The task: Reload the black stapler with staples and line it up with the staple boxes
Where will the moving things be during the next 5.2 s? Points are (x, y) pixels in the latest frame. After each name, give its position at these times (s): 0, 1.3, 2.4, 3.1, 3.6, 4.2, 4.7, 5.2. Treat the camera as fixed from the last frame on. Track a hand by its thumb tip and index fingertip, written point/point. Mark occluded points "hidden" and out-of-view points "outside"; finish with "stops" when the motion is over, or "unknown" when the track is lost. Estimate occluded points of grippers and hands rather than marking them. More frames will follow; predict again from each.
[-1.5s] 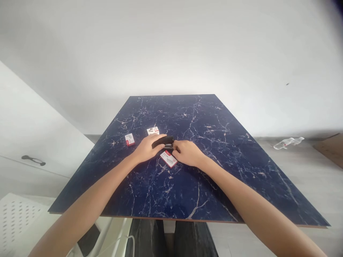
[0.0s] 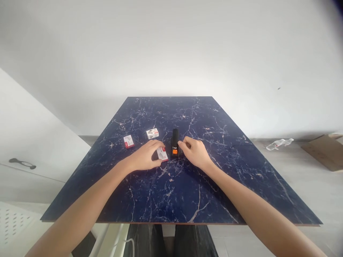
red and white staple box: (129, 141) (129, 141) (164, 149) stops
white box with stapler picture: (152, 133) (152, 133) (152, 133) (152, 133) (153, 133) (165, 139) stops
left hand: (163, 162)/(168, 148) (168, 160)/(171, 142) (167, 161)/(168, 140) (164, 161)/(165, 138) (157, 142)/(157, 134) (155, 146)/(165, 138) (157, 149)/(165, 139) (165, 162)/(167, 140)
right hand: (181, 142)/(185, 148) (176, 160)/(181, 154) (176, 160)/(181, 154) (176, 160)/(181, 154) (176, 160)/(181, 154) (175, 160)/(180, 154) (176, 160)/(180, 154) (173, 155)/(174, 139)

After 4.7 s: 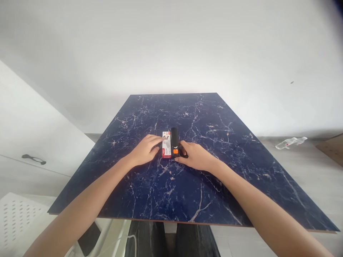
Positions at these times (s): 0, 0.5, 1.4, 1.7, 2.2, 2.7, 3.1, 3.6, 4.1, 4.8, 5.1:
black stapler with orange button: (175, 141) (176, 140) (245, 133) stops
red and white staple box: (167, 157) (168, 156) (233, 147) stops
red and white staple box: (167, 148) (168, 148) (232, 141) stops
white box with stapler picture: (166, 136) (167, 136) (227, 130) stops
left hand: (159, 147)/(167, 137) (167, 160)/(168, 138) (230, 147)/(223, 134) (180, 138)/(171, 146) (172, 145)/(166, 152) (172, 145)/(167, 152) (172, 145)/(166, 152) (170, 141)/(162, 148) (132, 118)/(143, 130) (123, 122)/(135, 128) (126, 119)/(138, 128)
right hand: (177, 159)/(182, 152) (174, 153)/(176, 137) (250, 134)/(252, 128) (205, 133)/(209, 138) (173, 142)/(178, 148) (172, 141)/(177, 148) (172, 141)/(177, 148) (175, 136)/(179, 144) (212, 116)/(200, 125) (227, 115)/(212, 121) (223, 114)/(207, 122)

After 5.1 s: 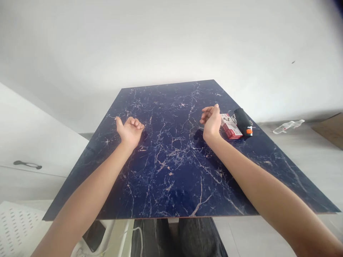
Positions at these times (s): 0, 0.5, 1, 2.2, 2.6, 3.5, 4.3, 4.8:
black stapler with orange button: (243, 123) (243, 123) (243, 123) hidden (234, 122) (134, 126) stops
red and white staple box: (232, 134) (232, 134) (232, 134) hidden (223, 133) hidden hidden hidden
red and white staple box: (233, 128) (233, 128) (233, 128) hidden (222, 127) hidden hidden hidden
white box with stapler picture: (225, 119) (225, 119) (225, 119) hidden (216, 118) (128, 121) stops
left hand: (115, 115)/(131, 124) (127, 112)/(139, 128) (152, 123)/(152, 137) (168, 136)/(159, 144) (165, 136)/(158, 143) (129, 128)/(135, 129) (138, 134)/(136, 126) (139, 134)/(137, 128)
right hand: (222, 101)/(205, 111) (188, 120)/(181, 126) (187, 118)/(181, 128) unknown

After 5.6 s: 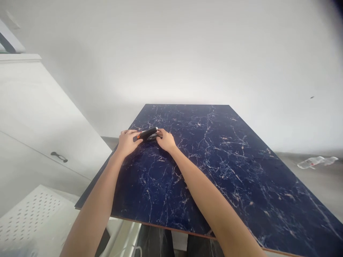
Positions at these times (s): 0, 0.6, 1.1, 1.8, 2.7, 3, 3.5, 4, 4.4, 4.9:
left hand: (142, 139)/(142, 134) (140, 143)/(140, 134) (140, 139)/(142, 132) (139, 139)/(141, 132) (134, 134)/(140, 133) (135, 134)/(139, 133) (135, 141)/(137, 137) (136, 143)/(132, 142) (144, 147)/(146, 133) (144, 145)/(141, 138)
right hand: (159, 138)/(156, 131) (161, 137)/(158, 132) (166, 135)/(160, 133) (170, 135)/(167, 133) (160, 137)/(157, 128) (160, 134)/(158, 133) (159, 137)/(157, 132) (159, 136)/(161, 131) (163, 134)/(161, 128) (165, 135)/(165, 129)

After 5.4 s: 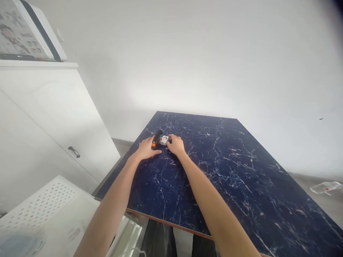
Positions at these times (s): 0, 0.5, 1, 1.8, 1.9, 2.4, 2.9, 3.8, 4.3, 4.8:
black stapler with orange button: (159, 138) (159, 134) (158, 136) (158, 136) (158, 136) (158, 136) (158, 136) (159, 135) (178, 142) (197, 156)
red and white staple box: (156, 151) (156, 151) (156, 151) (156, 151) (156, 151) (156, 151) (156, 151) (160, 151) (175, 154) (185, 163)
red and white staple box: (156, 139) (156, 139) (156, 139) (156, 139) (156, 139) (156, 139) (156, 139) hidden hidden (192, 146)
white box with stapler picture: (165, 140) (164, 139) (164, 139) (164, 139) (164, 139) (164, 139) (164, 139) (164, 139) (181, 148) (193, 164)
right hand: (169, 142)/(169, 136) (215, 148)/(210, 145) (212, 165)/(206, 159) (210, 167)/(203, 161) (210, 167)/(203, 161) (210, 167)/(203, 162) (209, 167)/(203, 161) (208, 167)/(201, 161) (208, 166)/(202, 159) (211, 162)/(210, 161)

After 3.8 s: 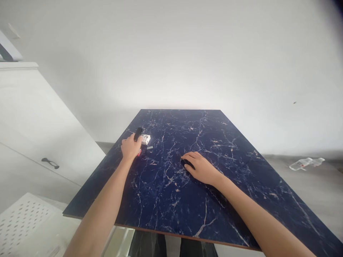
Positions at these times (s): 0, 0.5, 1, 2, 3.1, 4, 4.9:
black stapler with orange button: (138, 136) (157, 141) (175, 153) stops
red and white staple box: (138, 153) (152, 156) (160, 164) (167, 172) stops
white box with stapler picture: (146, 139) (162, 147) (173, 163) (179, 172) (178, 179) stops
silver strip of staples: (150, 148) hidden hidden hidden (189, 154) (193, 151) (189, 157)
left hand: (139, 138)/(136, 136) (155, 146)/(158, 138) (164, 154)/(167, 146) (173, 160)/(175, 162) (168, 152)/(173, 145) (165, 150)/(171, 146) (165, 149)/(171, 146)
right hand: (187, 164)/(180, 158) (187, 163)/(181, 156) (189, 159)/(188, 157) (184, 165)/(182, 165) (192, 154)/(191, 157) (196, 147)/(194, 152) (195, 155)/(192, 156)

